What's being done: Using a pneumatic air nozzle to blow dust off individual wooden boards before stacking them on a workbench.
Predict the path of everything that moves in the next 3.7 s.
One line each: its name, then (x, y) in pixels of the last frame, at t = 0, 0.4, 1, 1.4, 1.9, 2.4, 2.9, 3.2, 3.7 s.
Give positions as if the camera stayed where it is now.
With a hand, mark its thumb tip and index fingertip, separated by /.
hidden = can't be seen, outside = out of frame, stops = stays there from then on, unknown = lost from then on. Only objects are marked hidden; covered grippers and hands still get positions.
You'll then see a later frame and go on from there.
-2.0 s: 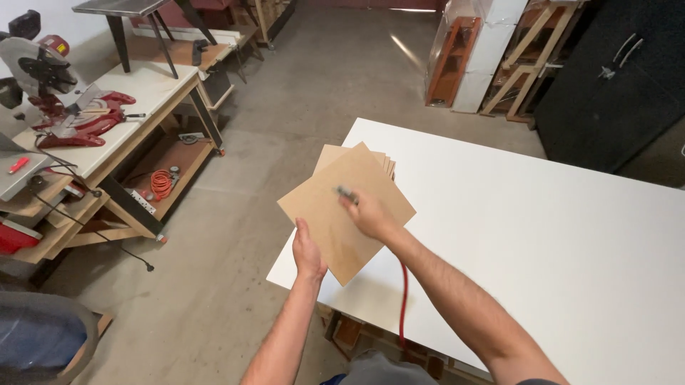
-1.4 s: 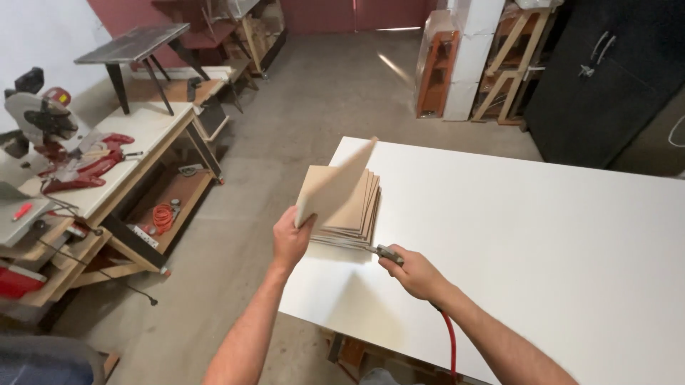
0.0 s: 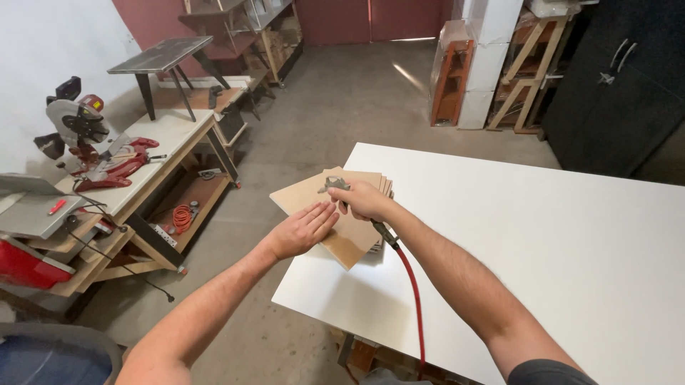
air nozzle with red hose: (337, 186) (332, 171) (354, 188) (378, 198) (376, 216) (349, 203) (304, 191) (287, 184) (364, 185)
square MDF board: (332, 214) (332, 218) (324, 222) (315, 209) (312, 199) (311, 212) (305, 224) (299, 225) (289, 221)
left hand: (327, 228)/(338, 215) (330, 240)/(339, 225) (317, 239)/(328, 226) (308, 229)/(319, 214) (307, 221)/(317, 207) (308, 224)/(320, 210) (305, 234)/(317, 223) (304, 242)/(315, 231) (293, 239)/(302, 223)
right hand: (330, 191)/(335, 200) (325, 178)/(334, 185) (350, 188)/(358, 197) (372, 202)/(378, 212) (363, 227)/(371, 241) (344, 203)/(352, 213) (300, 194)/(310, 203) (281, 198)/(290, 206) (355, 193)/(364, 202)

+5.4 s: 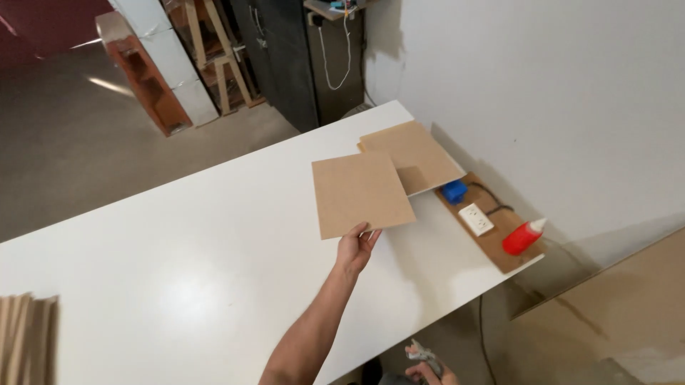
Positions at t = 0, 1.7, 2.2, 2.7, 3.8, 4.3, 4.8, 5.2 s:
air nozzle with red hose: hidden (274, 318) outside outside outside (12, 383) outside outside
square MDF board: (361, 194) (389, 193) hidden hidden hidden hidden hidden hidden

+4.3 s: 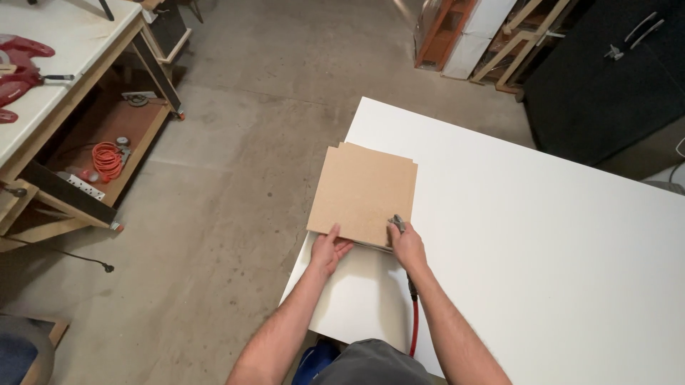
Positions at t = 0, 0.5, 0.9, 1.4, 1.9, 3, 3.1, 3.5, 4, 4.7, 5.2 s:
air nozzle with red hose: (398, 224) (356, 228) (364, 197) (355, 192) (393, 199) (419, 255) (418, 266) (383, 280) (323, 262) (433, 245) (379, 262)
square MDF board: (361, 196) (356, 194) (350, 189) (362, 223) (374, 245) (344, 249) (339, 241) (338, 231) (355, 248) (318, 189) (313, 210)
left hand: (337, 223)/(337, 228) (354, 231)/(351, 225) (345, 226)/(338, 215) (351, 258)/(348, 245) (361, 279)/(356, 266) (330, 285)/(320, 271) (326, 280)/(317, 265) (317, 256)/(315, 245) (333, 267)/(325, 257) (300, 209)/(315, 203) (317, 232)/(327, 212)
right hand: (390, 225)/(395, 231) (347, 231)/(356, 237) (353, 198)/(362, 205) (351, 198)/(358, 201) (390, 206)/(384, 195) (413, 261)/(416, 257) (413, 276)/(415, 273) (376, 290)/(380, 284) (316, 275)/(326, 267) (421, 254)/(422, 261) (369, 270)/(376, 277)

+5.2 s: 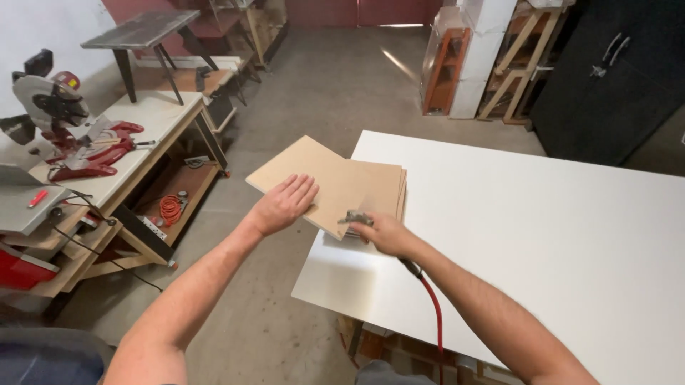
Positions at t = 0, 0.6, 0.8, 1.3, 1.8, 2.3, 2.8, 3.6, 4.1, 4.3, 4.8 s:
air nozzle with red hose: (360, 219) (339, 183) (304, 190) (321, 174) (366, 209) (347, 194) (342, 174) (306, 195) (355, 196) (392, 204) (382, 204)
square MDF board: (308, 185) (317, 210) (320, 215) (325, 221) (304, 203) (309, 212) (322, 228) (325, 233) (313, 216) (317, 214) (363, 225)
left hand: (313, 204)/(318, 186) (317, 224)/(325, 207) (322, 230)/(329, 217) (317, 231)/(327, 215) (299, 222)/(307, 206) (301, 229)/(310, 217) (310, 245)/(318, 233) (313, 248)/(321, 236) (300, 238)/(310, 224) (300, 235)/(309, 222) (346, 237)/(355, 228)
right hand: (350, 224)/(360, 234) (332, 186)/(337, 196) (300, 198)/(309, 206) (314, 180)/(321, 189) (353, 213)/(368, 232) (343, 201)/(347, 209) (337, 179)/(345, 191) (299, 204)/(306, 212) (349, 205)/(356, 213) (382, 207)/(390, 212) (372, 210)/(382, 225)

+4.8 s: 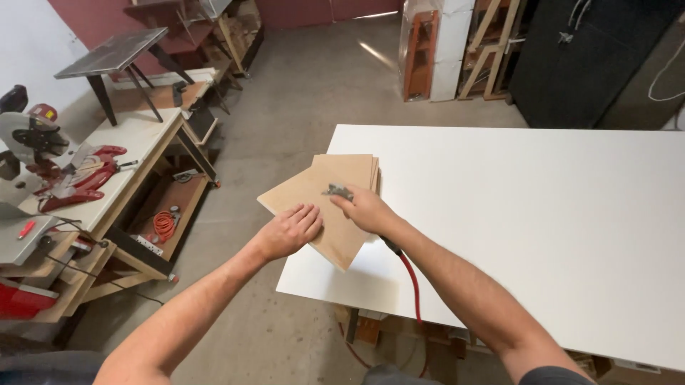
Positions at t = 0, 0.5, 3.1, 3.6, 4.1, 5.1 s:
air nozzle with red hose: (340, 191) (481, 240) (582, 327) (681, 231) (423, 287) (401, 253)
square MDF board: (319, 213) (425, 233) outside hidden hidden hidden
square MDF board: (347, 171) (347, 171) (347, 171) (347, 171) (347, 171) (328, 191)
left hand: (315, 228)/(323, 218) (369, 237)/(373, 249) unknown
right hand: (331, 198)/(344, 211) (474, 247)/(474, 251) (584, 338)/(576, 342) (665, 229)/(637, 237) (432, 272)/(428, 267) (395, 255)/(392, 256)

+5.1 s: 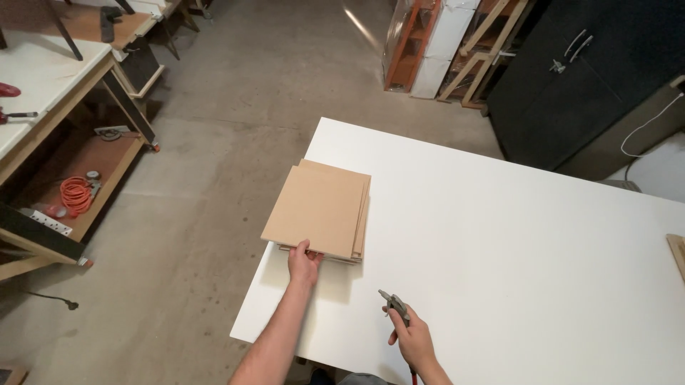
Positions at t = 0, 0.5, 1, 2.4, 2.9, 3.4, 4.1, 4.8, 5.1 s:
air nozzle with red hose: (397, 307) (362, 262) (386, 211) (313, 248) (341, 253) (360, 289) (358, 204) (392, 243) (374, 268)
square MDF board: (315, 211) (310, 198) (319, 223) (360, 284) (333, 256) (311, 232) (330, 273) (307, 198) (294, 207)
left hand: (309, 239)/(305, 240) (297, 215)/(300, 216) (299, 235)/(295, 236) (316, 277)/(324, 269) (287, 261)/(307, 252) (293, 238)/(288, 238) (308, 279)/(299, 277) (277, 219)/(290, 206) (285, 221)/(296, 211)
right hand: (392, 311)/(385, 306) (361, 258)/(365, 266) (378, 220)/(378, 222) (310, 254)/(316, 255) (328, 272)/(337, 276) (353, 285)/(360, 287) (358, 203)/(362, 211) (385, 253)/(386, 264) (369, 268)/(371, 273)

